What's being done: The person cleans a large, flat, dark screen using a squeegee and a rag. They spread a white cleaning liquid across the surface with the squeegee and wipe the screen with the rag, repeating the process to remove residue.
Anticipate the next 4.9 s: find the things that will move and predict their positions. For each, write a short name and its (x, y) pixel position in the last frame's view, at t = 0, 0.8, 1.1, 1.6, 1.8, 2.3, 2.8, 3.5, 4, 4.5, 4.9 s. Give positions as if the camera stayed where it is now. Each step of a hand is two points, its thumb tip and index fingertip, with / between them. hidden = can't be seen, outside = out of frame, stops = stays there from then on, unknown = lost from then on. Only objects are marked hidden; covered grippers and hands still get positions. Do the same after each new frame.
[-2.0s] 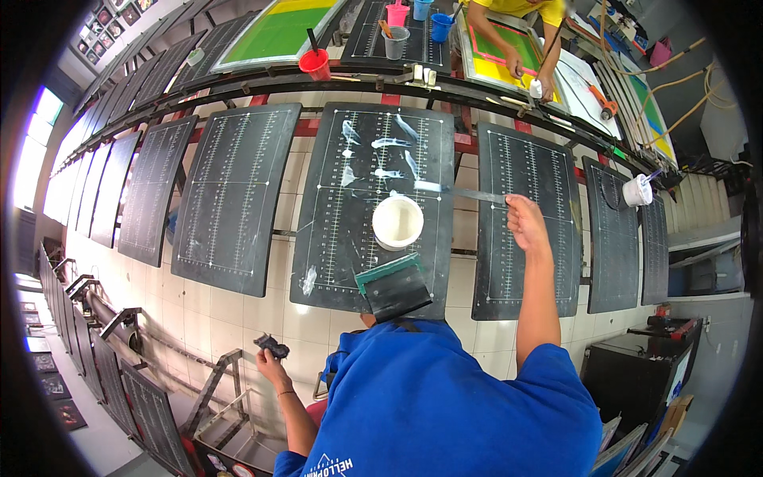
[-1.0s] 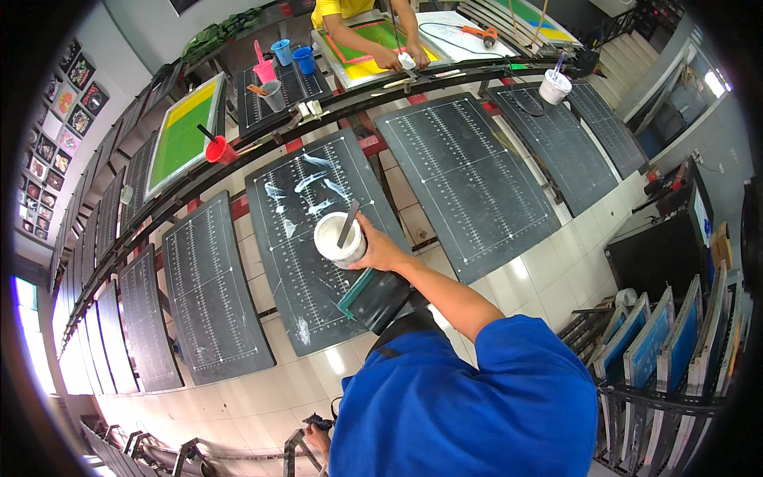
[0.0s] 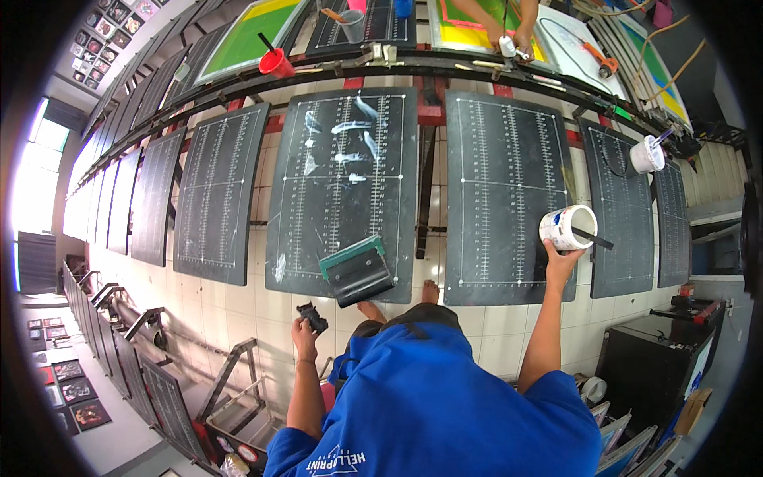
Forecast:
black squeegee with green blade: (356, 271) (358, 270) (283, 262) (275, 264) (294, 237) (302, 164) (306, 221) (327, 164) (332, 230) (310, 230) (303, 163)
dark crumpled rag: (312, 317) (287, 308) (292, 301) (284, 271) (281, 258) (270, 266) (269, 316) (277, 343) (283, 321) (288, 355) (287, 355)
left hand: (306, 320)/(307, 317) (280, 310)/(285, 307) (285, 301)/(291, 299) (279, 276)/(284, 272) (277, 265)/(281, 261) (265, 278)/(267, 271) (265, 322)/(268, 319) (273, 344)/(276, 342) (278, 320)/(281, 319) (284, 352)/(286, 351) (282, 355)/(284, 354)
right hand: (547, 240)/(585, 237) (375, 283)/(386, 285) (317, 273)/(324, 257) (300, 262)/(303, 246) (317, 232)/(324, 215) (325, 168)/(329, 152) (342, 228)/(339, 212) (359, 176)/(354, 161) (368, 248)/(361, 227) (347, 246)/(329, 228) (328, 174)/(322, 162)

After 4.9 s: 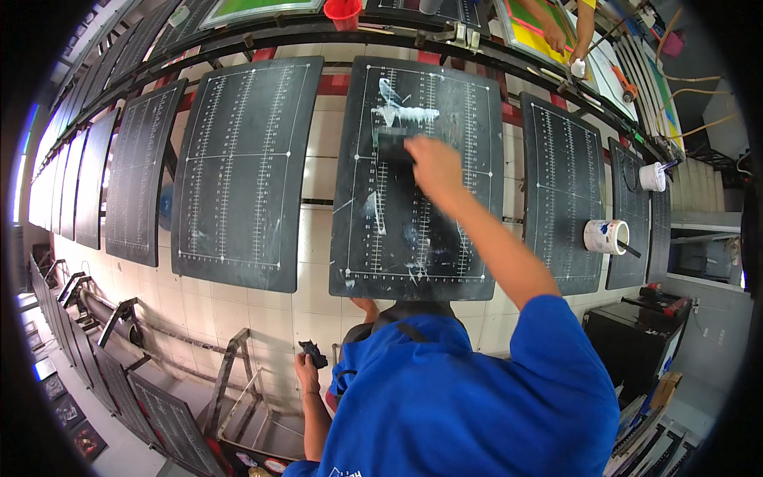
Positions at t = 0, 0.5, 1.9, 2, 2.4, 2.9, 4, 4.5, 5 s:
black squeegee with green blade: (397, 143) (401, 78) (416, 254) (396, 275) (378, 239) (383, 94) (432, 223) (437, 273) (462, 102)
dark crumpled rag: (314, 354) (323, 358) (307, 322) (307, 325) (307, 341) (306, 344) (311, 333) (307, 313) (291, 347)
left hand: (308, 354)/(310, 353) (317, 359)/(318, 357) (301, 326)/(299, 322) (303, 330)/(300, 325) (304, 344)/(302, 340) (302, 346)/(301, 342) (306, 334)/(307, 330) (302, 315)/(303, 310) (287, 350)/(287, 346)
right hand: (418, 160)/(410, 144) (417, 85)/(416, 76) (444, 263)/(437, 244) (430, 282)/(417, 265) (397, 261)/(379, 241) (405, 98)/(396, 87) (457, 236)/(441, 217) (453, 294)/(446, 273) (481, 120)/(475, 103)

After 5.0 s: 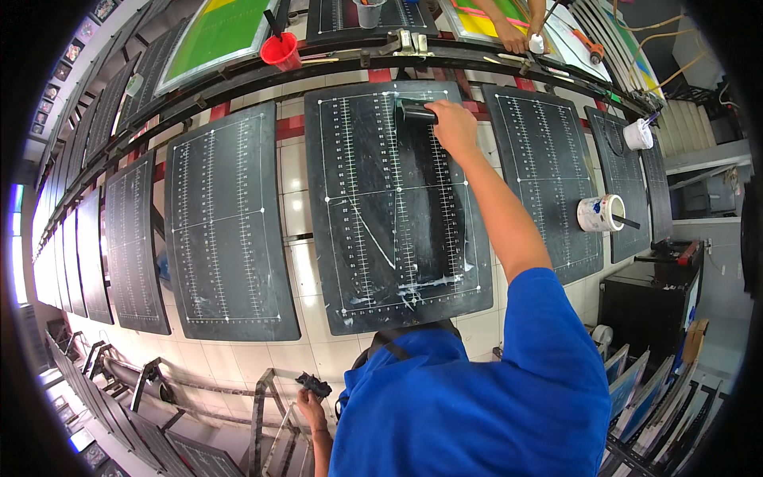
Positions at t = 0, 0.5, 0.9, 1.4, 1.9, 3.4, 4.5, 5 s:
black squeegee with green blade: (416, 114) (403, 160) (404, 97) (436, 181) (443, 282) (398, 299) (356, 250) (395, 302)
dark crumpled rag: (314, 385) (324, 367) (319, 377) (323, 362) (318, 366) (334, 389) (339, 378) (335, 366)
left hand: (310, 389)/(310, 385) (320, 371)/(320, 366) (315, 380)/(315, 376) (320, 365)/(320, 360) (314, 369)/(314, 364) (330, 391)/(329, 386) (334, 380)/(333, 376) (331, 368)/(330, 364)
right hand: (440, 127)/(429, 111) (435, 165)/(414, 154) (430, 97)/(414, 89) (457, 199)/(448, 178) (465, 296)/(460, 277) (424, 308)/(405, 294) (377, 259)/(365, 246) (420, 314)/(405, 295)

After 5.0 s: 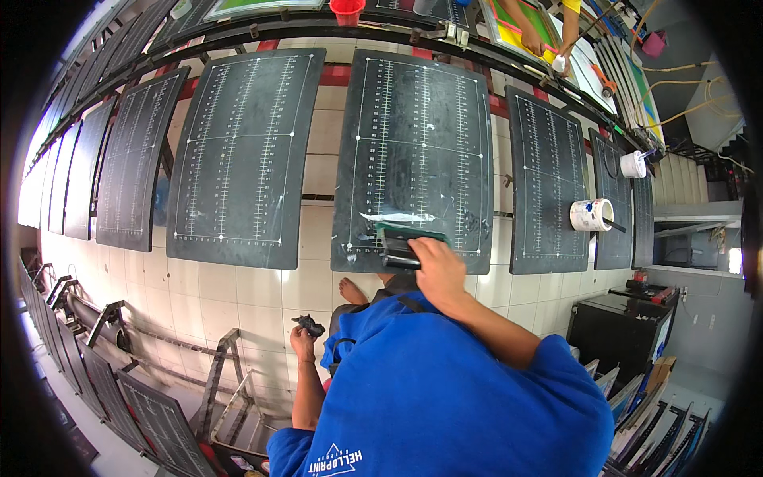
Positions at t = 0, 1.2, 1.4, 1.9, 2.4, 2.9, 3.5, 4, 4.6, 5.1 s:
black squeegee with green blade: (403, 246) (430, 260) (402, 196) (382, 171) (368, 190) (363, 199) (360, 247) (389, 240) (378, 248) (473, 234)
dark crumpled rag: (309, 326) (304, 320) (298, 324) (307, 339) (309, 322) (314, 348) (310, 294) (333, 277) (374, 275) (444, 270)
left hand: (304, 327)/(304, 323) (301, 322)/(300, 317) (293, 326)/(293, 321) (303, 342)/(301, 337) (304, 326)/(305, 322) (311, 348)/(309, 343) (306, 297)/(307, 292) (326, 281)/(329, 275) (369, 282)/(369, 276) (439, 276)/(439, 273)
right hand: (424, 263)/(415, 239) (444, 276)/(433, 255) (424, 214)/(408, 194) (398, 185)/(386, 169) (387, 202)/(375, 185) (379, 211)/(368, 192) (376, 256)/(366, 240) (420, 245)/(398, 235) (403, 233)/(383, 242) (493, 217)/(474, 227)

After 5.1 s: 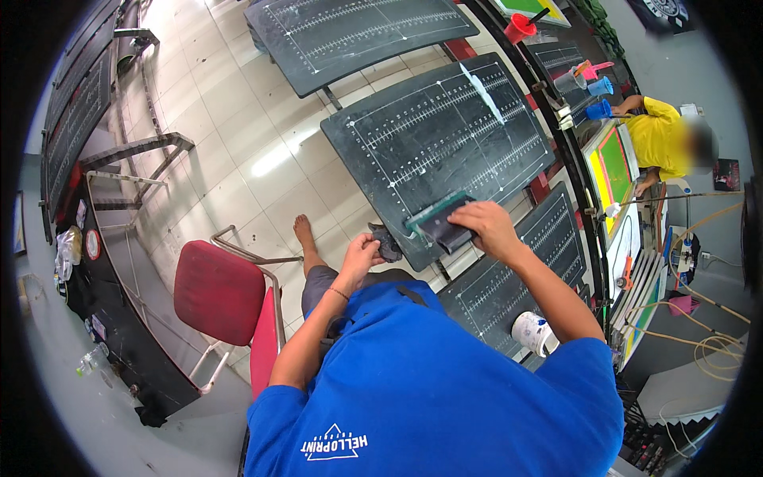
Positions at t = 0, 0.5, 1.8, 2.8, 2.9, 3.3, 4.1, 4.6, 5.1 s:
black squeegee with green blade: (444, 223) (442, 243) (418, 228) (476, 194) (498, 178) (529, 134) (534, 112) (446, 115) (463, 102)
dark crumpled rag: (385, 242) (398, 259) (327, 198) (316, 190) (310, 188) (307, 190) (284, 186) (295, 173) (290, 171)
left hand: (377, 241)/(380, 240) (391, 255)/(392, 254) (326, 189)/(330, 190) (316, 176)/(318, 177) (311, 174)/(314, 175) (312, 175)/(313, 174) (279, 183)/(281, 183) (290, 169)/(292, 171) (284, 168)/(287, 168)
right hand: (471, 230)/(451, 217) (466, 251)/(450, 243) (402, 248)/(425, 227) (470, 222)/(482, 198) (494, 205)/(504, 183) (528, 151)/(531, 139) (529, 125)/(530, 128) (461, 134)/(461, 123) (473, 127)/(474, 113)

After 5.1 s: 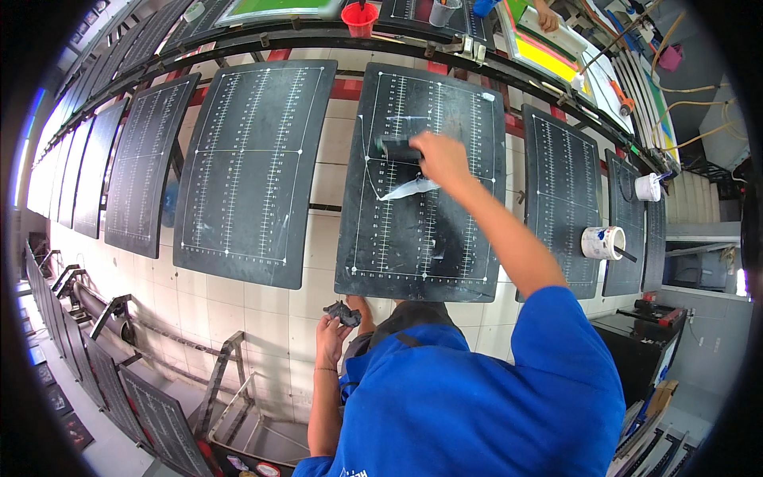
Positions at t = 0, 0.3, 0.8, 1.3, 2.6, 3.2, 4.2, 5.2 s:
black squeegee with green blade: (399, 149) (422, 222) (421, 201) (422, 260) (435, 222) (560, 159) (551, 229) (424, 147)
dark crumpled rag: (342, 314) (354, 305) (373, 303) (358, 300) (385, 297) (363, 314) (350, 305) (333, 316)
left hand: (337, 317)/(338, 314) (347, 308)/(349, 305) (367, 304)/(368, 299) (351, 301)/(353, 298) (377, 292)/(379, 289) (358, 317)/(357, 312) (344, 308)/(346, 304) (327, 318)/(329, 314)
right hand: (428, 162)/(417, 149) (449, 226)/(437, 211) (443, 216)/(435, 197) (438, 274)/(429, 254) (450, 227)/(449, 217) (566, 166)/(562, 164) (555, 249)/(558, 247) (451, 149)/(440, 136)

